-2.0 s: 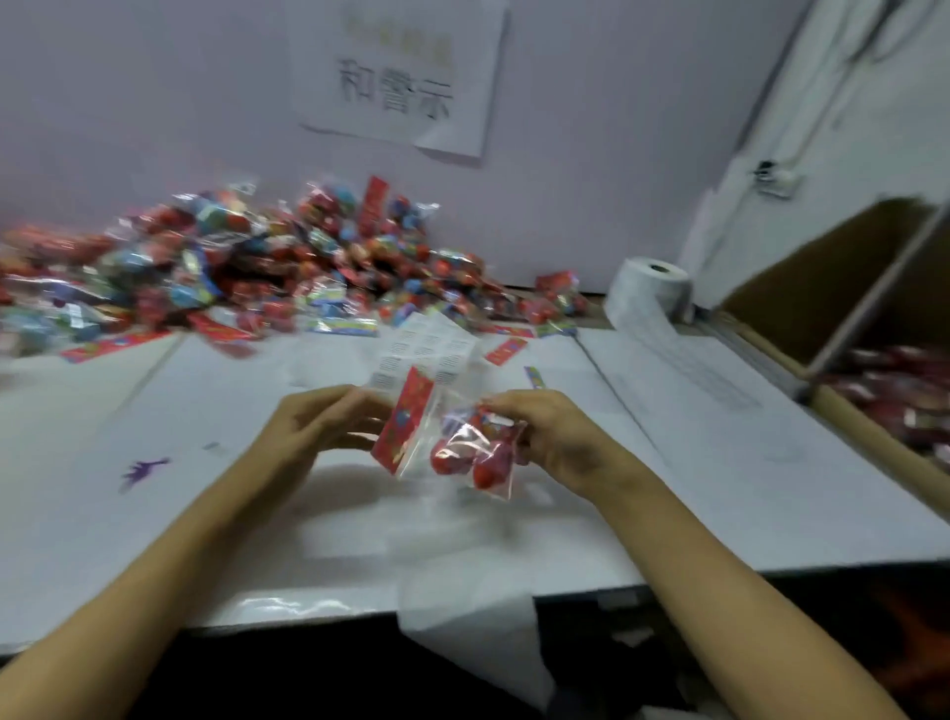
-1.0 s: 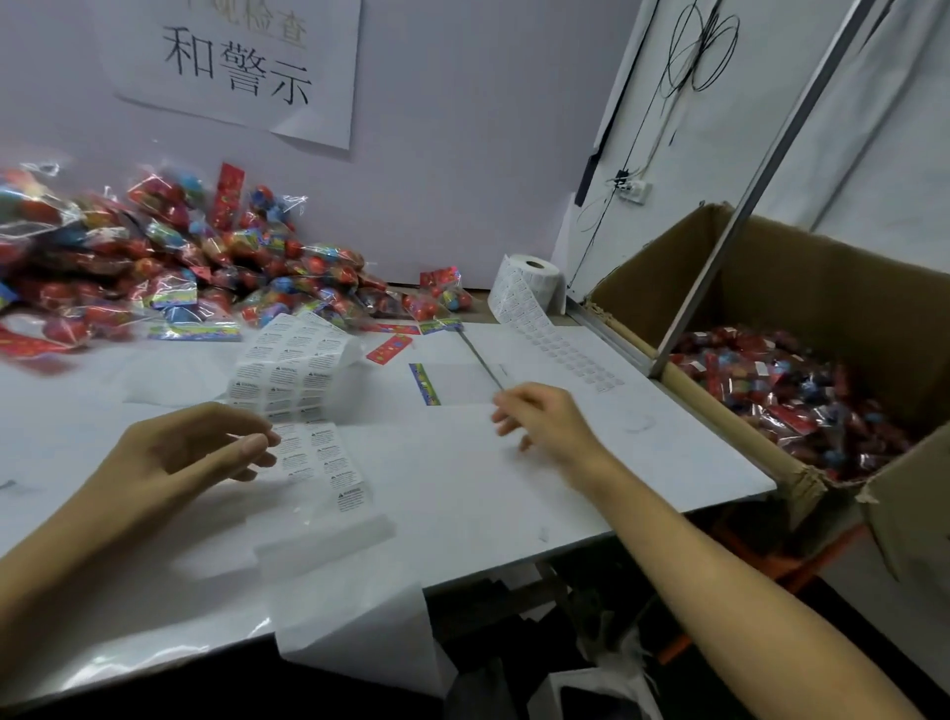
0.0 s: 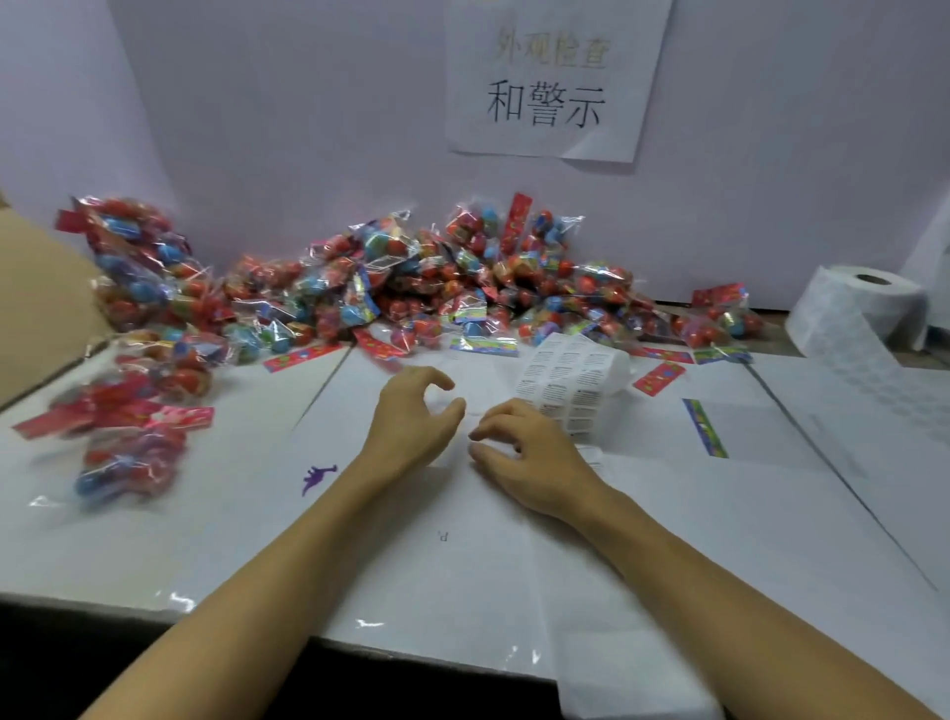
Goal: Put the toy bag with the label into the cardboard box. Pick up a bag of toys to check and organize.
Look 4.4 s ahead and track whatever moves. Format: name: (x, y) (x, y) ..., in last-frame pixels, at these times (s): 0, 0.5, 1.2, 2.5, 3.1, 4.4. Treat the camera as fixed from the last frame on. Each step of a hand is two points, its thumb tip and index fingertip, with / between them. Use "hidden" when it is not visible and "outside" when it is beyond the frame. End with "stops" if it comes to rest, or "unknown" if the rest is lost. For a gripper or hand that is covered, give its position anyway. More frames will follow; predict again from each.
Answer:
toy bag with red header: (402, 336) (407, 337) (485, 446) (514, 441) (509, 433) (500, 380)
left hand: (457, 397)/(450, 386) (402, 372)/(392, 359) (480, 386)/(485, 330) (515, 408)/(508, 414) (496, 402)/(502, 420) (492, 390)/(492, 375)
right hand: (473, 444)/(468, 438) (480, 438)/(475, 440) (505, 405)/(490, 398) (513, 391)/(505, 415) (513, 394)/(502, 413) (522, 389)/(511, 386)

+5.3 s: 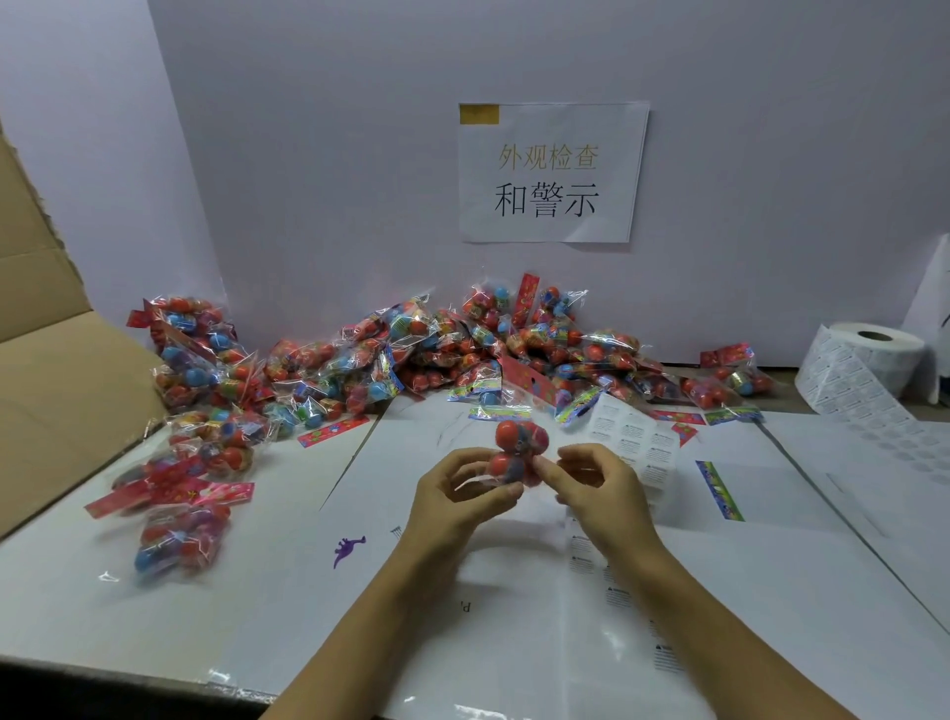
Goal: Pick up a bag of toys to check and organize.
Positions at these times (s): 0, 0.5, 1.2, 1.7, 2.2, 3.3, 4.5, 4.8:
toy bag with red header: (518, 442) (515, 446) (518, 439) (511, 436) (514, 424) (521, 432) (506, 486) (511, 495)
left hand: (525, 486)/(511, 456) (526, 483)/(494, 427) (513, 459)/(502, 455) (511, 468)/(524, 476) (493, 444)/(521, 454) (467, 450)/(517, 475) (514, 459)/(512, 469) (508, 468)/(513, 480)
right hand: (535, 459)/(551, 453) (530, 465)/(542, 444) (539, 452)/(535, 452) (521, 464)/(512, 497) (548, 437)/(519, 472) (574, 439)/(527, 482) (530, 460)/(516, 480) (523, 468)/(523, 492)

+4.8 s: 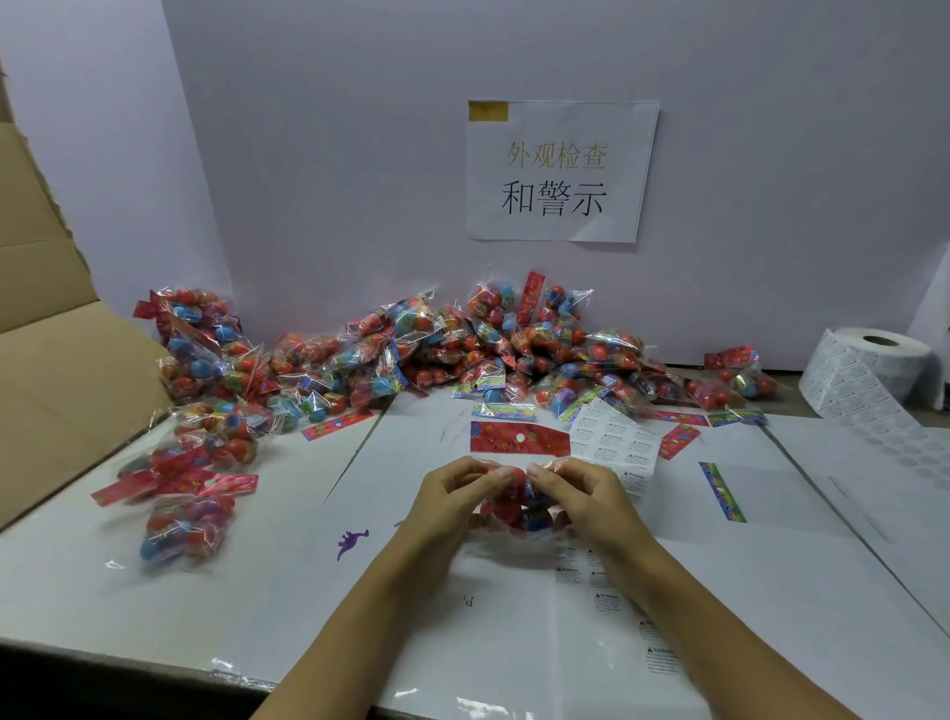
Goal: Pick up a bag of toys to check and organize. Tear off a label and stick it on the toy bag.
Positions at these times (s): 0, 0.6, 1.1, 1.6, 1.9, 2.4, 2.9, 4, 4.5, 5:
toy bag with red header: (518, 490) (523, 484) (474, 458) (455, 437) stops
white strip of labels: (615, 453) (615, 453) (611, 505) (593, 521) (542, 483) (521, 483) (512, 476) (503, 473) (506, 479) (508, 479)
left hand: (513, 465)/(518, 477) (523, 475)/(498, 444) (493, 461)/(463, 438) (559, 572)/(546, 551) (501, 502)/(520, 487) (531, 489)/(499, 421) (523, 498)/(495, 431) (526, 493)/(496, 434) (533, 503)/(498, 439) (530, 504)/(499, 438)
right hand: (528, 466)/(527, 489) (541, 451)/(538, 471) (598, 435)/(655, 431) (646, 422)/(693, 410) (629, 416)/(646, 405) (543, 496)/(544, 486) (529, 500)/(542, 478) (527, 505)/(530, 482) (528, 504)/(529, 503) (537, 499)/(544, 503)

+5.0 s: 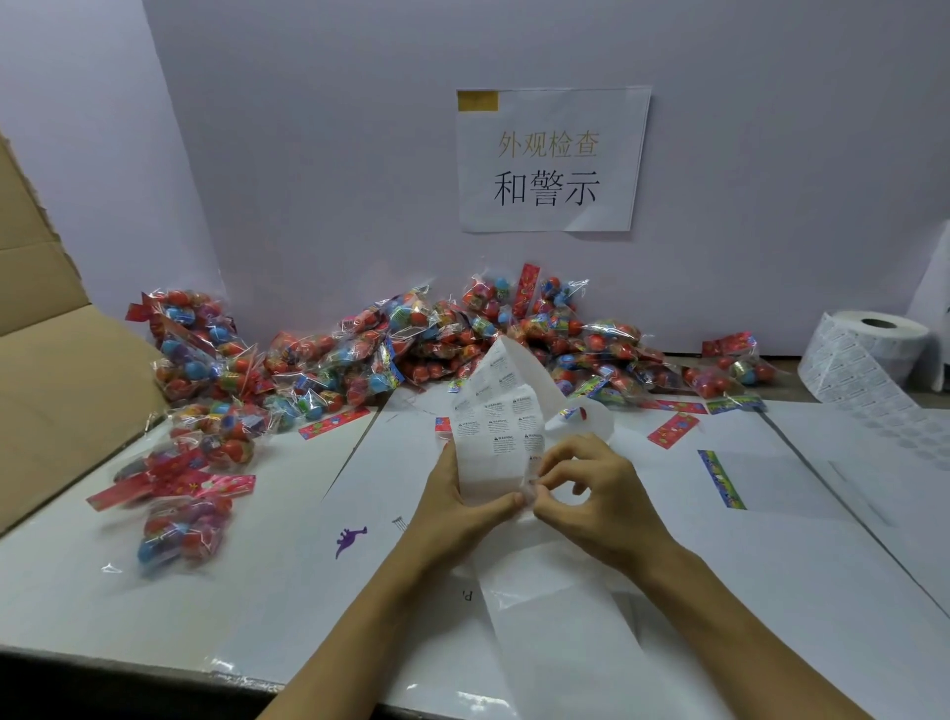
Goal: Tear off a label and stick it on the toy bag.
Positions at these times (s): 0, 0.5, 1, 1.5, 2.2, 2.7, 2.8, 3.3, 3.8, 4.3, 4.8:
toy bag with red header: (444, 429) (444, 429) (444, 429) (444, 429) (471, 454) (531, 457) (530, 464) (507, 487) (519, 475) (491, 450) (487, 452)
white strip of labels: (505, 472) (558, 495) (628, 459) stops
small white label: (530, 482) (614, 411) (541, 460) (529, 465) (560, 382) (608, 392) (605, 393) (585, 396) (600, 393) (565, 417) (526, 470)
left hand: (527, 497)/(495, 431) (557, 515)/(539, 501) (507, 445)/(531, 465) (498, 449)/(524, 461) (474, 487)/(467, 447) (532, 487)/(496, 430) (518, 464)/(476, 422) (515, 462)/(516, 469) (541, 513)/(507, 433) (524, 480)/(508, 433) (527, 487)/(511, 440)
right hand: (534, 492)/(541, 495) (625, 412)/(622, 416) (548, 460)/(552, 458) (508, 486)/(535, 410) (529, 470)/(566, 388) (546, 443)/(605, 392) (547, 454)/(602, 395) (526, 469)/(579, 400) (539, 448)/(594, 399) (568, 438)/(568, 426) (534, 467)/(535, 475)

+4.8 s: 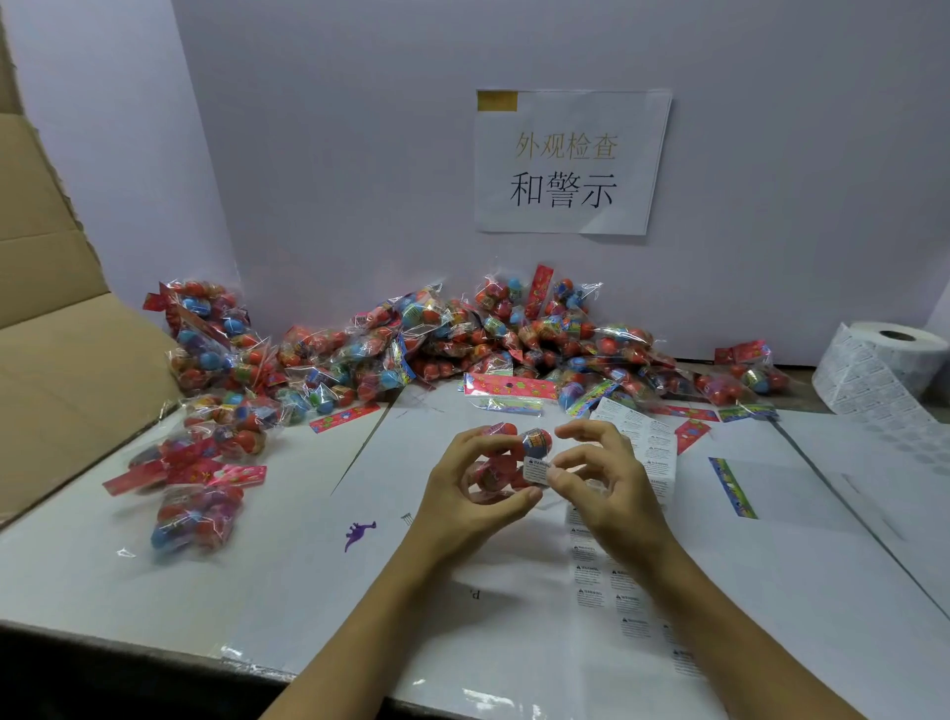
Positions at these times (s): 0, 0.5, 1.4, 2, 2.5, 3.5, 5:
toy bag with red header: (508, 450) (511, 452) (506, 445) (499, 442) (498, 438) (496, 440) (515, 488)
small white label: (537, 471) (540, 477) (534, 476) (532, 468) (525, 459) (515, 468) (536, 528)
left hand: (538, 487)/(523, 440) (537, 489)/(529, 441) (522, 469)/(522, 444) (518, 464)/(511, 434) (524, 467)/(505, 426) (500, 455)/(499, 439) (506, 452)/(501, 434)
right hand: (546, 468)/(547, 476) (543, 483)/(555, 490) (540, 473)/(549, 485) (562, 456)/(562, 462) (530, 471)/(538, 487) (552, 465)/(539, 504) (535, 473)/(531, 472)

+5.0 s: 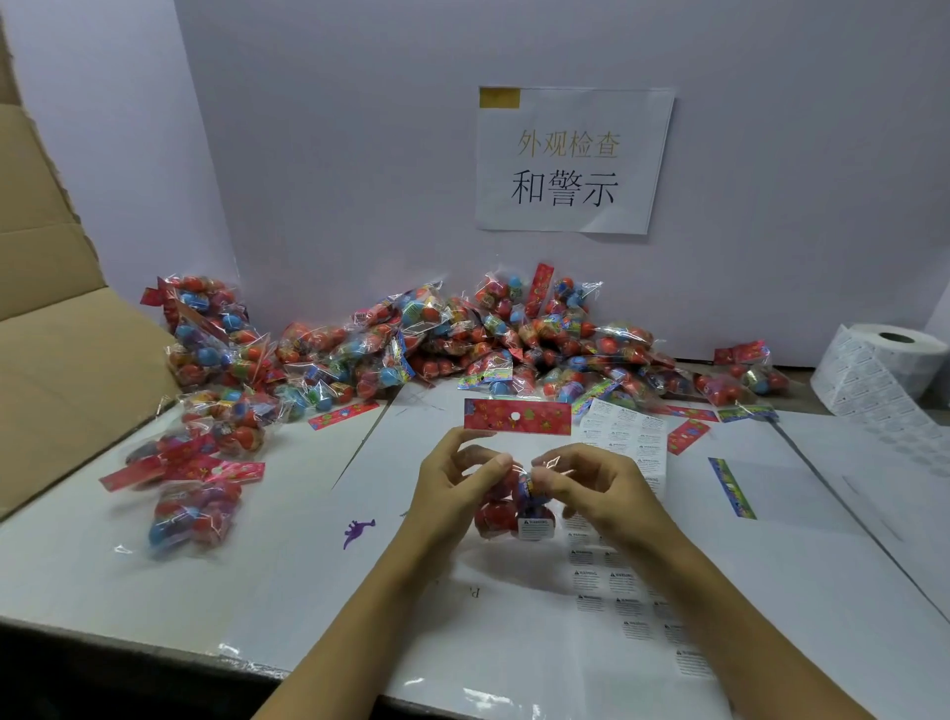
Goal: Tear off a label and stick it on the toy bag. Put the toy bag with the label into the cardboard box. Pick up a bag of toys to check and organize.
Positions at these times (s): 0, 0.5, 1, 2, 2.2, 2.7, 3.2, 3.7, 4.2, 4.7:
toy bag with red header: (515, 487) (629, 492) (947, 716) hidden hidden hidden hidden hidden hidden hidden
small white label: (536, 527) (673, 517) outside hidden hidden hidden hidden hidden hidden hidden
toy bag with blue-green header: (518, 386) (518, 386) (518, 386) (518, 386) (518, 386) (518, 386) (522, 391) (501, 428) (515, 457) (526, 479)
left hand: (507, 450)/(502, 432) (582, 498)/(587, 498) (655, 629)/(670, 579) (529, 479)/(532, 463) (505, 477)/(508, 463) (511, 425)/(504, 397) (505, 427)/(504, 399) (469, 419)/(473, 414) (488, 392)/(491, 359) (511, 435)/(522, 455)
right hand: (536, 472)/(531, 471) (656, 460)/(643, 465) outside (539, 476)/(530, 473) (515, 481)/(508, 472) (537, 471)/(532, 480) (550, 463)/(544, 473) (548, 455)/(545, 452) (524, 461)/(526, 443) (545, 447)/(539, 471)

